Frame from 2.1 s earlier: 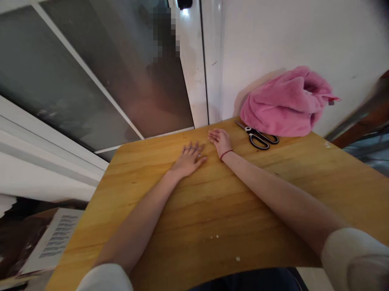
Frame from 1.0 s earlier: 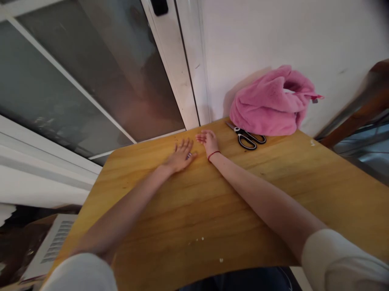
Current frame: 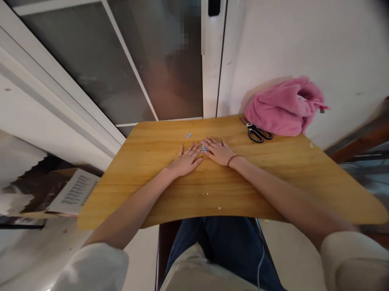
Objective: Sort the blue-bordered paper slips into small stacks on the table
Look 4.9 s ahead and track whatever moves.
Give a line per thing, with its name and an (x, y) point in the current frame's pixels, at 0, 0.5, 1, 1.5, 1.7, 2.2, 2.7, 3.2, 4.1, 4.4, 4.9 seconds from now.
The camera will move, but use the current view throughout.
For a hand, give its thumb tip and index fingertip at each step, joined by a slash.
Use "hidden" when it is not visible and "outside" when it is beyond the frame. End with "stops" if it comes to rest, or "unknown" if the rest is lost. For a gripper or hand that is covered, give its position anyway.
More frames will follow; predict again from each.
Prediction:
left hand: (202, 160)/(203, 147) (204, 161)/(204, 148) (207, 167)/(210, 157) (201, 162)/(206, 155) (204, 164)/(207, 158) (202, 162)/(202, 149) (208, 168)/(211, 155) (209, 170)/(211, 156) (205, 162)/(205, 152) (206, 164)/(207, 151) (204, 162)/(205, 148)
right hand: (204, 153)/(202, 144) (209, 155)/(213, 143) (208, 154)/(206, 143) (211, 154)/(213, 143) (207, 157)/(205, 147) (202, 161)/(203, 147) (203, 162)/(204, 147) (207, 161)/(210, 146) (210, 152)/(214, 139) (206, 161)/(205, 149) (208, 158)/(206, 148)

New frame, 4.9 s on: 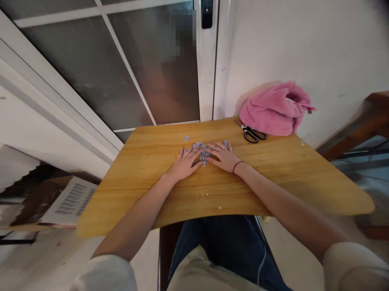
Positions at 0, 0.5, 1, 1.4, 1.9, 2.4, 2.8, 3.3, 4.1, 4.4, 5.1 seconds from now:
left hand: (203, 162)/(204, 149) (205, 165)/(206, 152) (205, 165)/(207, 157) (199, 160)/(195, 148) (199, 158)/(197, 146) (197, 158)/(193, 148) (205, 167)/(207, 155) (199, 160)/(203, 153) (202, 164)/(206, 160) (198, 159)/(203, 153) (201, 164)/(203, 155)
right hand: (207, 158)/(204, 149) (207, 159)/(205, 149) (212, 152)/(212, 145) (210, 158)/(211, 147) (217, 154)/(218, 144) (220, 149)/(227, 139) (211, 160)/(211, 147) (211, 157)/(209, 147) (210, 162)/(206, 153) (212, 157)/(208, 151) (216, 154)/(213, 150)

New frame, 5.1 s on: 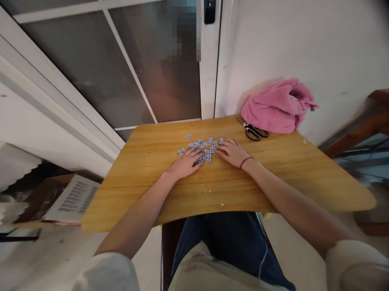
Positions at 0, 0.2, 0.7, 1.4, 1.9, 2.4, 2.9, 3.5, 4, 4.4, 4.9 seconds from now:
pile of blue-bordered paper slips: (205, 150) (206, 150) (203, 151) (203, 151) (203, 151) (206, 155) (207, 161) stops
left hand: (203, 162)/(205, 153) (203, 161)/(204, 155) (198, 157)/(196, 146) (196, 147)/(195, 142) (202, 157)/(198, 147) (207, 158)/(204, 146) (201, 167)/(204, 154) (196, 153)/(202, 150) (192, 149)/(200, 148) (198, 156)/(202, 152) (199, 160)/(205, 153)
right hand: (217, 152)/(215, 148) (219, 150)/(217, 146) (209, 165)/(202, 159) (212, 156)/(212, 145) (208, 158)/(207, 146) (210, 158)/(213, 146) (216, 176)/(213, 158) (210, 169)/(209, 160) (218, 150)/(211, 150) (211, 167)/(210, 159) (212, 170)/(211, 164)

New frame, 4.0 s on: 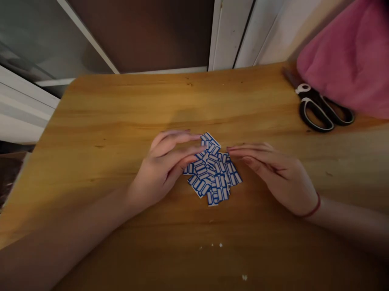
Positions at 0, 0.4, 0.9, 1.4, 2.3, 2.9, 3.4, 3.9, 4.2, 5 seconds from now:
small stack of blue-bordered paper slips: hidden hidden hidden (230, 191) (234, 199) (227, 217) (226, 219) (228, 224) (220, 211) (218, 210)
left hand: (187, 156)/(206, 151) (198, 162)/(207, 152) (201, 172)/(214, 158) (212, 207)/(212, 197) (222, 215)/(232, 198) (218, 217)/(223, 219) (225, 224)/(222, 225) (225, 228)/(223, 225) (222, 216)/(216, 218) (219, 217)/(215, 221)
right hand: (247, 159)/(229, 156) (224, 191)/(223, 171) (226, 197)/(226, 183) (230, 191)/(231, 185) (235, 193)/(230, 191) (226, 217)/(234, 213) (227, 223)/(227, 219) (222, 182)/(220, 160) (225, 178)/(228, 164) (237, 174)/(239, 172)

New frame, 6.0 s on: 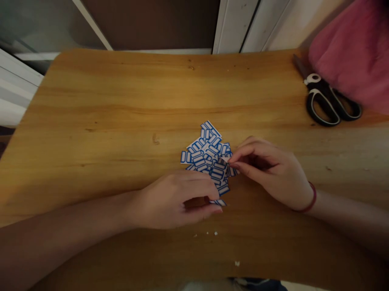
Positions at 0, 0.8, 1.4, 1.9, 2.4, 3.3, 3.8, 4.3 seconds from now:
small stack of blue-bordered paper slips: (217, 202) (218, 208) (223, 224) (222, 229) (223, 229) (222, 226) (222, 217) (229, 217)
left hand: (219, 209)/(212, 210) (217, 215)/(209, 216) (221, 234)/(221, 234) (219, 228)/(213, 232) (221, 230)/(212, 232) (221, 230)/(213, 231) (222, 217)/(215, 221) (227, 209)/(217, 212)
right hand: (233, 163)/(228, 162) (257, 186)/(258, 188) (241, 238)/(224, 237) (227, 171)/(227, 156) (229, 162)/(236, 158) (238, 149)/(242, 153) (245, 151)/(256, 149) (229, 202)/(237, 195)

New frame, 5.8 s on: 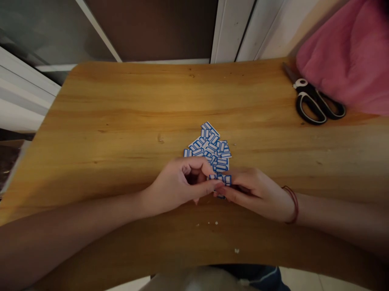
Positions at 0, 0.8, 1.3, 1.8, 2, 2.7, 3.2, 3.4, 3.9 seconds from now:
small stack of blue-bordered paper slips: (221, 181) (221, 177) (223, 173) (223, 176) (223, 181) (229, 188) (234, 180) (231, 203) (241, 197)
left hand: (222, 184)/(209, 186) (225, 179)/(218, 179) (224, 176)/(214, 169) (226, 188)/(204, 179) (230, 195)/(204, 182) (231, 197)/(212, 180) (204, 179)/(210, 171) (197, 173)/(207, 173) (206, 188)/(209, 180)
right hand: (218, 189)/(219, 196) (220, 180)/(224, 189) (219, 184)/(230, 209) (219, 186)/(238, 217) (216, 190)/(238, 214) (223, 199)/(224, 210) (227, 189)/(228, 200) (227, 203)/(211, 193) (232, 201)/(226, 200)

